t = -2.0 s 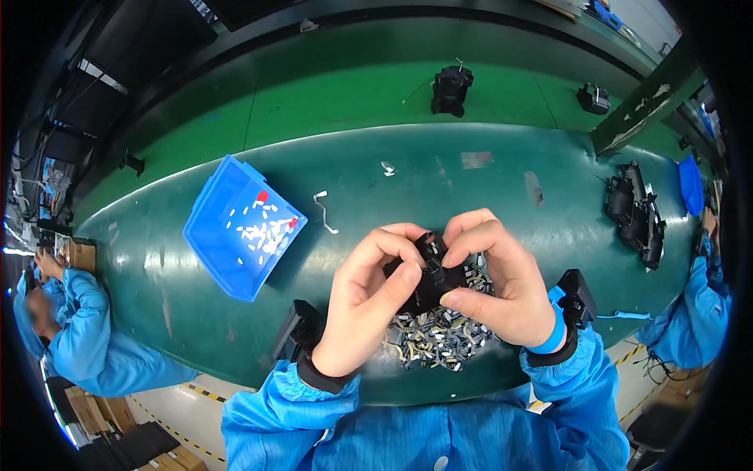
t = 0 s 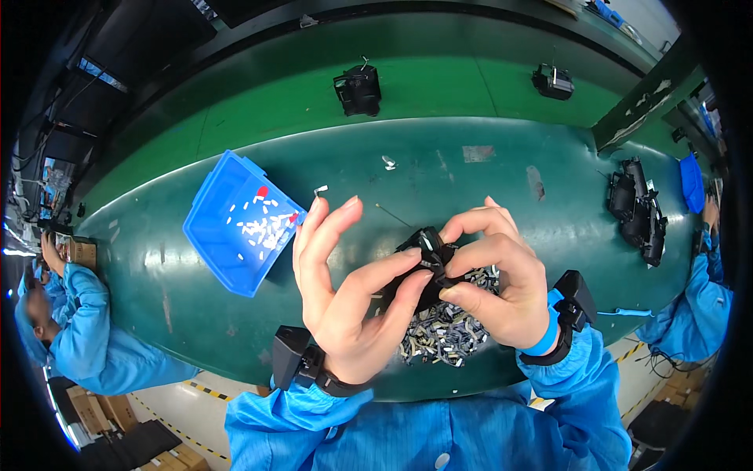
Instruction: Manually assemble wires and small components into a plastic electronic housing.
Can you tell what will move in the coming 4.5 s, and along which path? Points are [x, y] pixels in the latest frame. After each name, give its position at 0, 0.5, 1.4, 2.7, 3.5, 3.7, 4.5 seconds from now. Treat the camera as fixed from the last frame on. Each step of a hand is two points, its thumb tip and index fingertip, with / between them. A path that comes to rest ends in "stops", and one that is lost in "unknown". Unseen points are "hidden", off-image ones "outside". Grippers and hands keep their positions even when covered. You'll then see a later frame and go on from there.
black plastic housing: [419, 268] [423, 263] [377, 55] [291, 77] stops
black plastic housing: [553, 81] [553, 81] hidden [467, 62] [474, 213] stops
thin flex ribbon cable: hidden hidden hidden [428, 248] [454, 249] [468, 248] [479, 239]
left hand: [412, 273]/[407, 254] [408, 274]/[426, 257] [409, 248]/[415, 231] [398, 248]/[403, 241] [422, 292]/[427, 274] [424, 272]/[430, 266] [273, 219]/[267, 216]
right hand: [444, 296]/[449, 272] [447, 287]/[462, 244] [367, 52]/[387, 26] [475, 78]/[488, 56] [443, 284]/[450, 274] [446, 280]/[453, 272] [456, 268]/[464, 261]

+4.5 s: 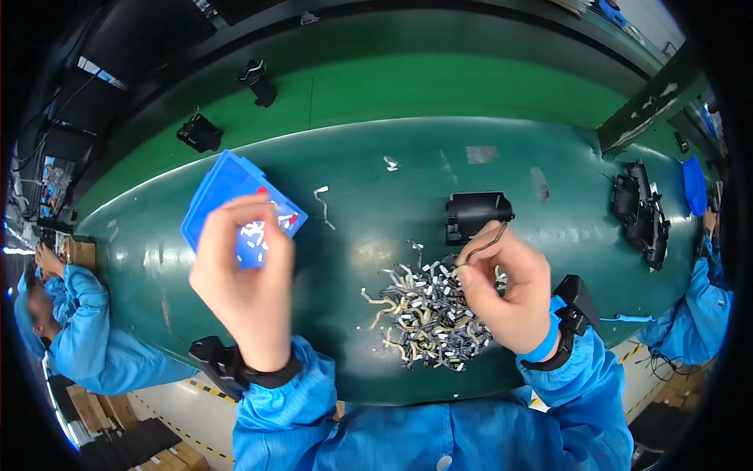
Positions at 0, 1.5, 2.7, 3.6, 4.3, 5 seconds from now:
black plastic housing: [478, 215] [478, 215] [458, 236] [473, 229] [451, 242] [439, 254]
thin flex ribbon cable: [484, 244] [463, 303] [429, 193] [457, 208] [440, 218] [451, 206]
left hand: [271, 222]/[265, 220] [440, 350]/[458, 335] [350, 293]/[399, 207] [399, 313]/[445, 238] [355, 297]/[412, 243] [390, 283]/[417, 240]
right hand: [459, 274]/[468, 266] [475, 332]/[471, 338] [446, 277]/[493, 200] [439, 273]/[502, 213] [444, 284]/[479, 205] [435, 296]/[470, 215]

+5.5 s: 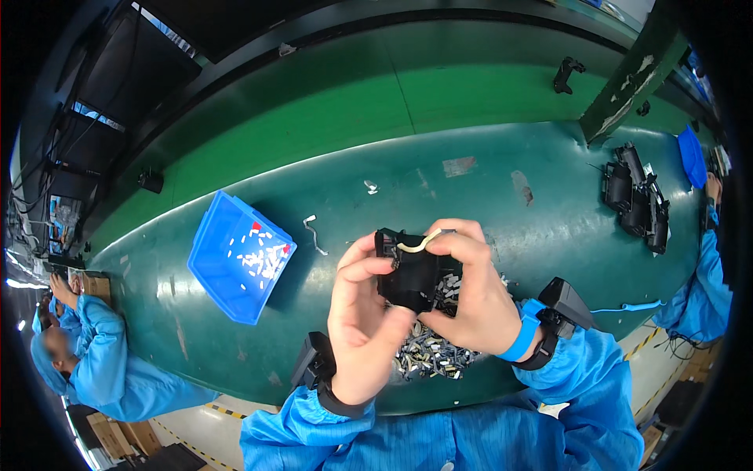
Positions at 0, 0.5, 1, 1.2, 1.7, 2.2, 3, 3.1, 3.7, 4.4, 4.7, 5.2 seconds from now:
black plastic housing: [411, 272] [410, 282] [430, 288] [433, 289] [413, 294] [414, 292] [400, 294] [403, 294] [405, 289] [401, 293] [400, 295] [402, 284]
thin flex ribbon cable: [415, 246] [426, 268] [441, 275] [439, 265] [420, 271] hidden hidden hidden hidden hidden hidden hidden
left hand: [409, 310]/[391, 261] [431, 311]/[391, 272] [443, 332]/[413, 273] [440, 334]/[414, 268] [428, 341]/[403, 272] [428, 318]/[412, 283] [415, 300]/[403, 299] [415, 297]/[403, 298] [389, 294]/[387, 283] [393, 298]/[389, 288] [394, 296]/[392, 287] [387, 292]/[378, 268]
right hand: [421, 306]/[431, 240] [444, 282]/[441, 242] [457, 280]/[452, 274] [466, 263]/[459, 256] [462, 296]/[452, 274] [439, 309]/[441, 271] [432, 316]/[428, 291] [432, 317]/[428, 292] [437, 310]/[433, 293] [435, 316]/[435, 289] [431, 317]/[426, 282] [423, 294]/[407, 252]

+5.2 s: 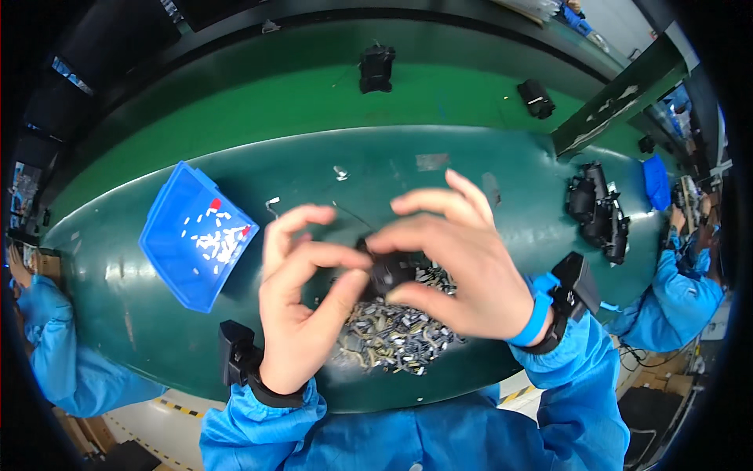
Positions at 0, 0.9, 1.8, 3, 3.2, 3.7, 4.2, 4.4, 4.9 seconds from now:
black plastic housing: [386, 268] [253, 78] stops
thin flex ribbon cable: hidden [377, 272] [382, 241] [390, 257] [415, 266] [410, 262] [367, 195] [330, 205] [322, 236]
left hand: [360, 280]/[354, 253] [381, 283]/[380, 266] [386, 283]/[376, 260] [380, 283]/[375, 273] [383, 279]/[378, 267] [370, 275]/[370, 268] [179, 220]/[174, 220] [227, 232]/[216, 220] [319, 281]/[313, 275]
right hand: [397, 283]/[386, 238] [420, 123]/[422, 116] [414, 257]/[419, 248] [407, 279]/[405, 273] [401, 287]/[405, 279] [393, 282]/[401, 273] [368, 227]/[373, 232] [342, 231]/[341, 244] [338, 268]/[337, 279]

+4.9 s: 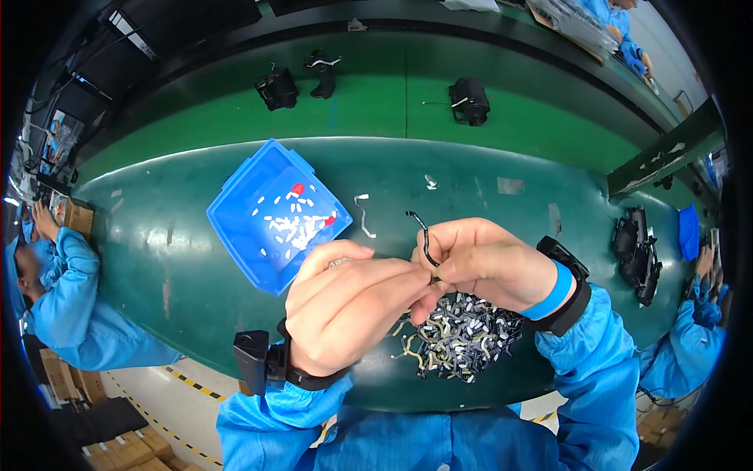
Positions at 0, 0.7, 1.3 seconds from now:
black plastic housing: [468, 101] [435, 94] [535, 268]
thin flex ribbon cable: [425, 241] [310, 236] [502, 283]
left hand: [410, 283]/[414, 276] [312, 249]/[313, 241] [475, 332]/[490, 320]
right hand: [440, 272]/[431, 282] [421, 105]/[434, 73] [538, 200]/[478, 261]

